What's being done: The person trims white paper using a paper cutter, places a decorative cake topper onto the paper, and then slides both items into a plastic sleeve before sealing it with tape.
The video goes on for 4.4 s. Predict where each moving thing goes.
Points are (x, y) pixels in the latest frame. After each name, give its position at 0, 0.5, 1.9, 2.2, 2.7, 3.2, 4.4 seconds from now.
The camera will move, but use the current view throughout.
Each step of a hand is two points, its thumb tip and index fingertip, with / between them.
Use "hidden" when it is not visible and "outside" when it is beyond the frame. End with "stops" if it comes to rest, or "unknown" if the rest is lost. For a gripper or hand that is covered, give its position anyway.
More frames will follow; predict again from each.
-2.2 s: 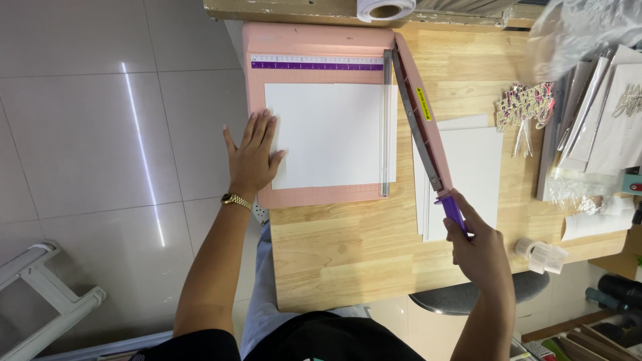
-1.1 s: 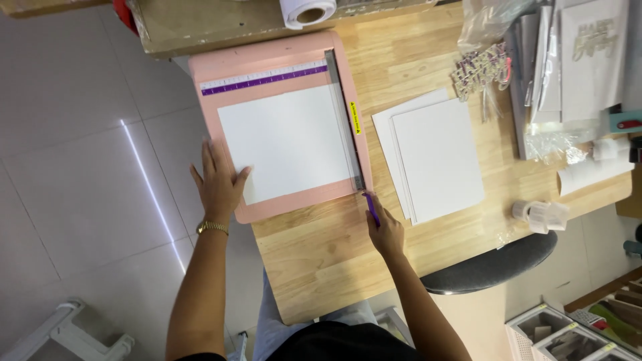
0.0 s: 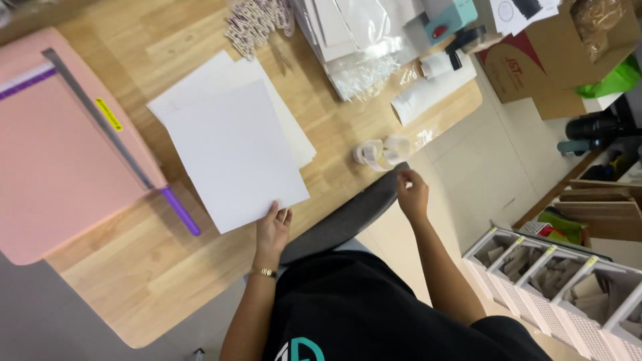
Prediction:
white paper sheet: (237, 157) (275, 149) stops
gold Happy Birthday cake topper: (255, 22) (255, 22) (255, 25) (272, 27) (266, 139) (267, 134) (267, 133)
left hand: (279, 202)/(274, 200) (314, 192)/(322, 193) (269, 221)/(259, 207) (277, 196)/(264, 171) (270, 194)/(255, 169) (271, 193)/(254, 169) (269, 167)/(252, 136)
right hand: (399, 177)/(399, 171) (389, 155)/(392, 143) (282, 48)/(282, 41) (293, 54)/(296, 51) (288, 164)/(289, 161) (285, 159)/(288, 162) (293, 172)/(296, 170)

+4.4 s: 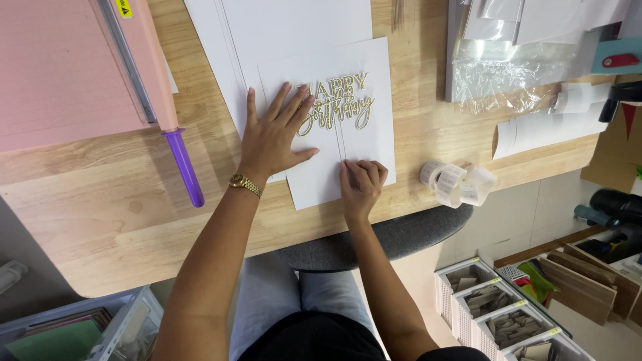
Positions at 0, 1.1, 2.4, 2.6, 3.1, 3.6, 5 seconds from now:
roll of sticker tape with loose backing strip: (438, 175) (438, 175) (438, 175) (449, 175) (486, 189) (461, 182) (436, 174)
left hand: (318, 147)/(314, 97) (335, 147)/(344, 110) (409, 202)/(437, 183) (449, 194)/(462, 185) (526, 192)/(528, 188) (523, 214)/(520, 205) (443, 192)/(431, 153)
right hand: (343, 162)/(347, 161) (341, 181)/(345, 169) (493, 204)/(504, 200) (494, 186)/(509, 173) (548, 192)/(555, 178) (530, 194)/(543, 182) (518, 201)/(521, 203)

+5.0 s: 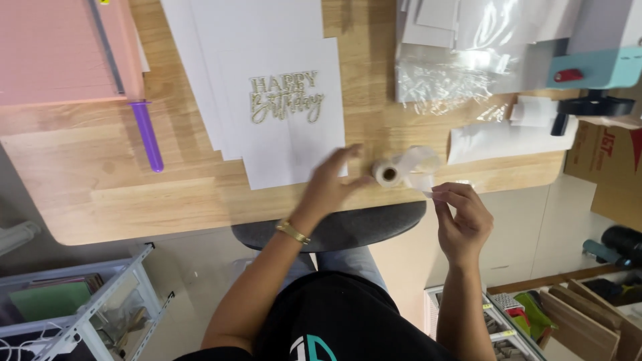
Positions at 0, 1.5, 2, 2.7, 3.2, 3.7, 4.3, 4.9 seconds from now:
left hand: (371, 180)/(362, 143) (301, 155)/(292, 113) (301, 154)/(292, 113) (299, 155)/(293, 113) (300, 154)/(293, 113) (301, 152)/(293, 112) (301, 153)/(293, 112) (309, 153)/(300, 120)
right hand: (434, 194)/(433, 195) (302, 138)/(304, 136) (296, 137)/(301, 136) (294, 137)/(298, 137) (294, 137)/(309, 134) (300, 132)/(312, 133) (307, 146)/(318, 144) (451, 111)/(461, 99)

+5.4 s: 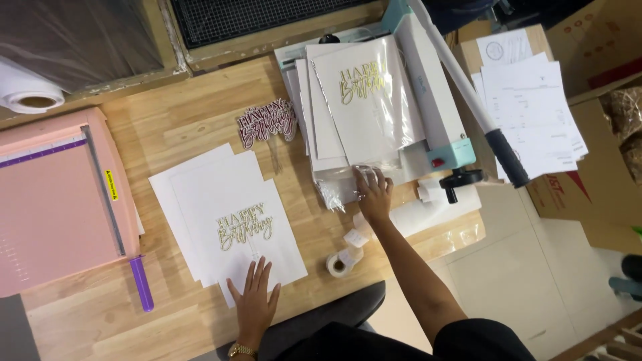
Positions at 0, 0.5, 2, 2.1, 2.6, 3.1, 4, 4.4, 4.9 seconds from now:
clear plastic sleeve: hidden hidden hidden hidden (364, 179) (359, 181) (472, 319) outside outside
left hand: (279, 283)/(270, 261) (275, 277)/(267, 256) (303, 266)/(304, 245) (318, 257)/(319, 233) (375, 207)/(358, 186) (362, 178)/(356, 173) (408, 291)/(401, 252) outside outside
right hand: (362, 181)/(355, 166) (362, 178)/(358, 176) (363, 197)/(362, 183) (366, 196)/(361, 181) (370, 186)/(369, 184) (386, 218)/(386, 214) (527, 307)/(536, 324) outside outside

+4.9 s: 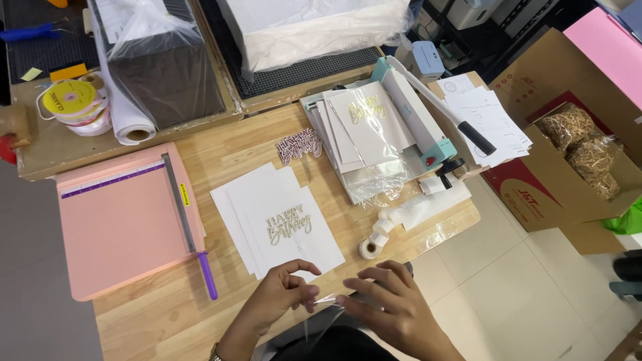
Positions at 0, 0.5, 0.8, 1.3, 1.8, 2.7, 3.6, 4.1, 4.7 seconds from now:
clear plastic sleeve: (326, 321) (254, 346) (223, 354) (242, 308) (255, 277) (277, 264) (287, 256) (287, 263) (178, 259)
left hand: (322, 288)/(321, 275) (255, 317)/(256, 287) (222, 301)/(225, 281) (215, 299)/(224, 300) (258, 301)/(261, 306) (285, 332)/(283, 340) (294, 318)/(293, 317) (280, 312)/(285, 304) (137, 290)/(134, 245)
right hand: (344, 305)/(340, 298) (267, 332)/(270, 328) (241, 350)/(250, 352) (235, 316)/(233, 305) (264, 299)/(265, 299) (257, 270)/(284, 227) (276, 257)/(298, 226) (272, 257)/(277, 225) (274, 254)/(267, 250)

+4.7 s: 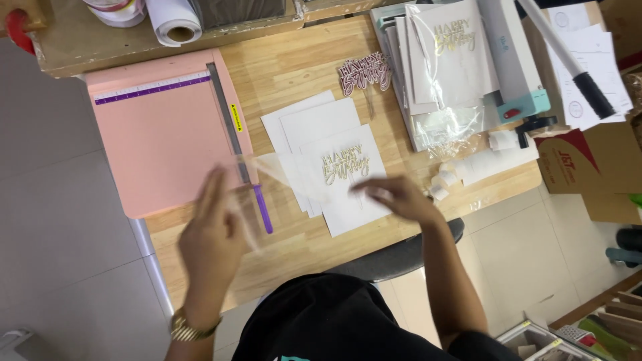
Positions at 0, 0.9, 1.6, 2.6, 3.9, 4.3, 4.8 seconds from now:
white paper sheet: (348, 180) (350, 187) (374, 164) (345, 226) (333, 240) (327, 239) (323, 238)
gold Happy Birthday cake topper: (345, 165) (351, 171) (385, 162) (364, 227) (353, 242) (348, 243) (347, 246)
clear plastic sleeve: (273, 191) (144, 227) (139, 143) (227, 172) (240, 197) (247, 193) (242, 198)
left hand: (231, 218)/(229, 170) (113, 247)/(76, 206) (105, 110)/(64, 46) (265, 219)/(268, 195) (286, 237)/(289, 226) (289, 236)/(289, 227) (282, 232)/(270, 227)
right hand: (366, 195)/(353, 190) (377, 149)/(368, 135) (435, 176)/(423, 149) (398, 264)/(400, 240) (298, 246)/(297, 240) (297, 238)/(296, 234) (293, 241)/(291, 235)

